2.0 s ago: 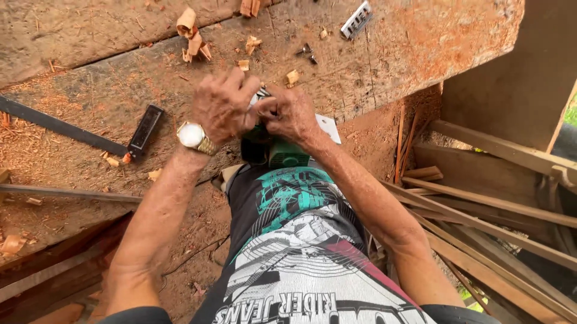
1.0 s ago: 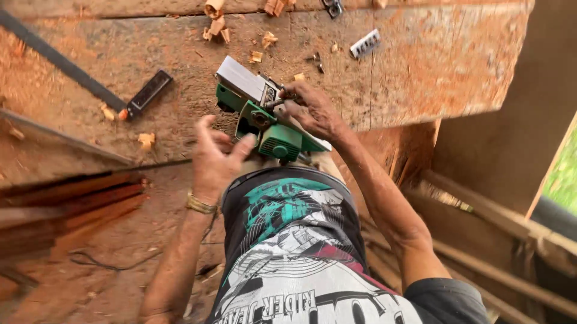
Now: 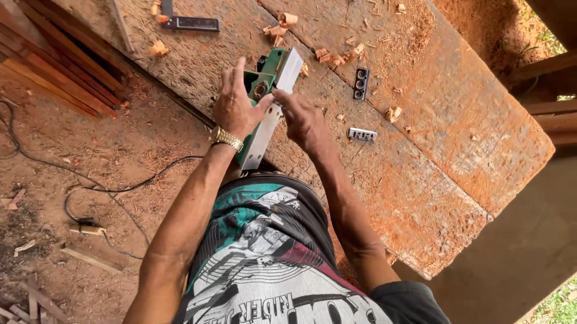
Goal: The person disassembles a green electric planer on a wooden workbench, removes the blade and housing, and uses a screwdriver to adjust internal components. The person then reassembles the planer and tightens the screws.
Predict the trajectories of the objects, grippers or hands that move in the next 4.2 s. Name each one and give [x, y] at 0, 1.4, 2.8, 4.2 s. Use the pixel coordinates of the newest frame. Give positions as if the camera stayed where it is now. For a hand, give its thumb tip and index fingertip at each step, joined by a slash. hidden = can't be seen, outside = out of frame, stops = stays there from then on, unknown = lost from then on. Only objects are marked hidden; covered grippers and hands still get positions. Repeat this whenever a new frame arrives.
metal T-handle socket wrench: hidden [304, 114] [327, 134] [327, 134]
left hand: [274, 100]/[241, 58] [273, 98]/[244, 56] [271, 87]/[241, 49] [264, 91]/[234, 53]
right hand: [283, 108]/[276, 93] [302, 111]/[303, 108] [283, 94]/[286, 99] [279, 93]/[282, 98]

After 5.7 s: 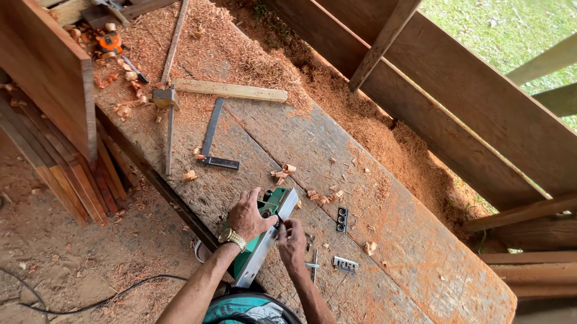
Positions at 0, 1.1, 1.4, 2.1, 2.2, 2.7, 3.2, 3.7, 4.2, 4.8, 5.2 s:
green electric planer: [264, 234] [271, 228] [273, 227] [271, 225] [269, 225] stops

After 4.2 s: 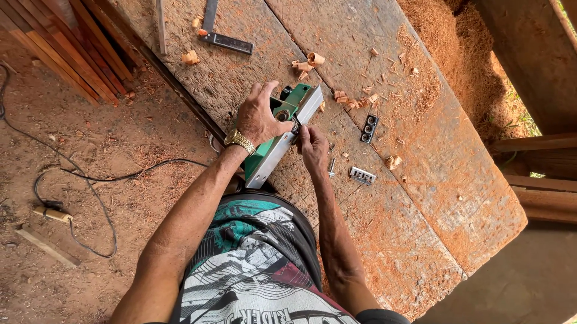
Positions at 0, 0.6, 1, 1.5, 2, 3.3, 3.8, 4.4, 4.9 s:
left hand: [287, 124]/[274, 82] [287, 125]/[274, 84] [287, 124]/[274, 83] [285, 121]/[271, 81] [287, 119]/[273, 79] [283, 123]/[278, 83] [281, 122]/[276, 84] [283, 120]/[262, 81] [283, 123]/[261, 83]
right hand: [304, 128]/[300, 137] [305, 131]/[305, 131] [302, 131]/[302, 135] [305, 127]/[300, 136] [298, 126]/[294, 133] [293, 130]/[289, 133] [292, 128]/[293, 126] [290, 120]/[292, 126] [289, 121]/[290, 127]

